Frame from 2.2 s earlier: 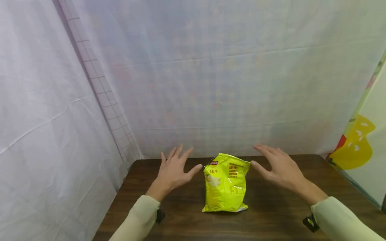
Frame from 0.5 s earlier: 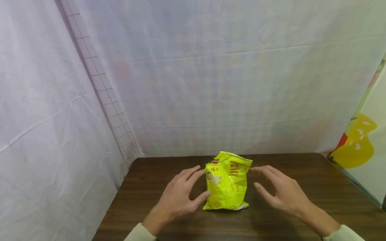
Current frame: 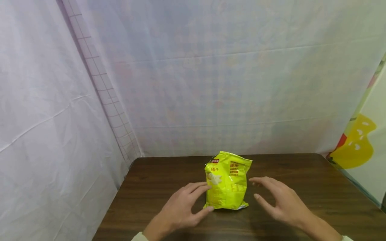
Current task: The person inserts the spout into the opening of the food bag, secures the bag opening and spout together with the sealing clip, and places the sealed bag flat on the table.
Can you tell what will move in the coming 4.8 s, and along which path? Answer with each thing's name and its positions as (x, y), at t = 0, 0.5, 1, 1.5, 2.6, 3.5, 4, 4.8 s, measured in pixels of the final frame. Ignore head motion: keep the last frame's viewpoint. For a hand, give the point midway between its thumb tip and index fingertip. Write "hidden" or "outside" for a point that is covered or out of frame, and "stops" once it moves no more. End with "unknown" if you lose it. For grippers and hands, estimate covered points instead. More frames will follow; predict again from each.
white plastic spout: hidden hidden hidden hidden outside (233, 226) (230, 222) (229, 224)
left hand: (217, 195) (223, 212) (225, 224) (226, 239) outside (224, 227) (229, 220) (237, 221)
right hand: (255, 186) (254, 198) (252, 212) (253, 224) outside (251, 228) (252, 223) (250, 223)

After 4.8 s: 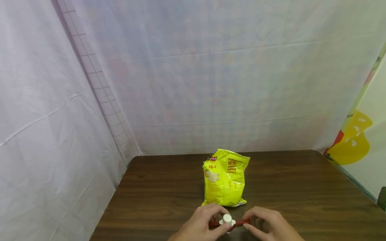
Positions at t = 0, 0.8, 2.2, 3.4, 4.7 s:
white plastic spout: (227, 221) (224, 217) (225, 216) (220, 214) (213, 204)
red sealing clip: (230, 225) (230, 221) (229, 224) (228, 232) (224, 231)
left hand: (234, 218) (232, 214) (232, 211) (226, 209) (220, 198)
right hand: (248, 220) (245, 217) (245, 229) (248, 237) (249, 210)

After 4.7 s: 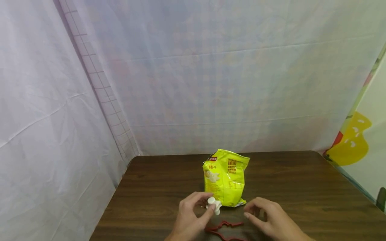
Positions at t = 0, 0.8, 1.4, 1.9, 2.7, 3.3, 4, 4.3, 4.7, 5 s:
white plastic spout: (213, 204) (208, 190) (206, 181) (205, 178) (203, 173) (203, 169) (203, 167) (199, 162) (200, 158) (200, 158)
left hand: (220, 197) (214, 183) (211, 175) (210, 172) (207, 167) (207, 164) (207, 162) (203, 158) (202, 154) (203, 154)
right hand: (248, 210) (252, 191) (249, 182) (247, 176) (248, 167) (247, 162) (240, 155) stops

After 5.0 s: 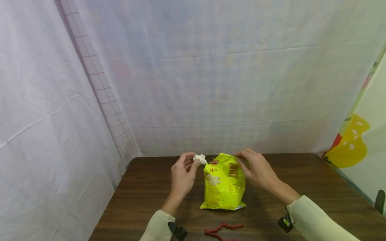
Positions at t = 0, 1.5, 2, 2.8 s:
white plastic spout: (200, 159) (206, 163) stops
left hand: (203, 156) (210, 161) stops
right hand: (239, 158) (237, 158) (219, 156) (217, 164)

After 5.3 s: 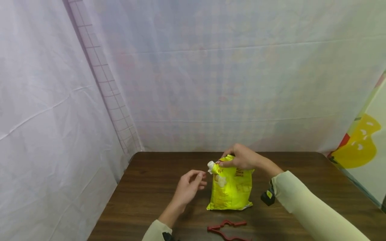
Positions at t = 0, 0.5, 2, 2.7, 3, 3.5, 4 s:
red sealing clip: (226, 230) (226, 230) (224, 229) (217, 222) (211, 215) (203, 205) (197, 198)
left hand: (209, 172) (212, 196) (216, 226) (208, 219) (202, 213) (195, 207) (190, 202)

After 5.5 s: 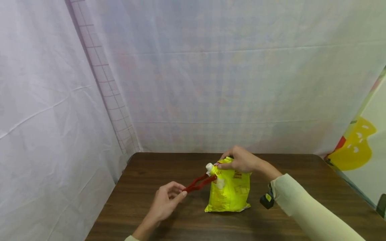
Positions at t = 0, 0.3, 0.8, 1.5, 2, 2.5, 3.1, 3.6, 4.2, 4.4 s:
red sealing clip: (200, 183) (199, 183) (201, 181) (205, 177) (206, 177) (207, 176) (212, 177) stops
left hand: (192, 189) (191, 189) (194, 187) (198, 183) (198, 181) (200, 179) (205, 176) stops

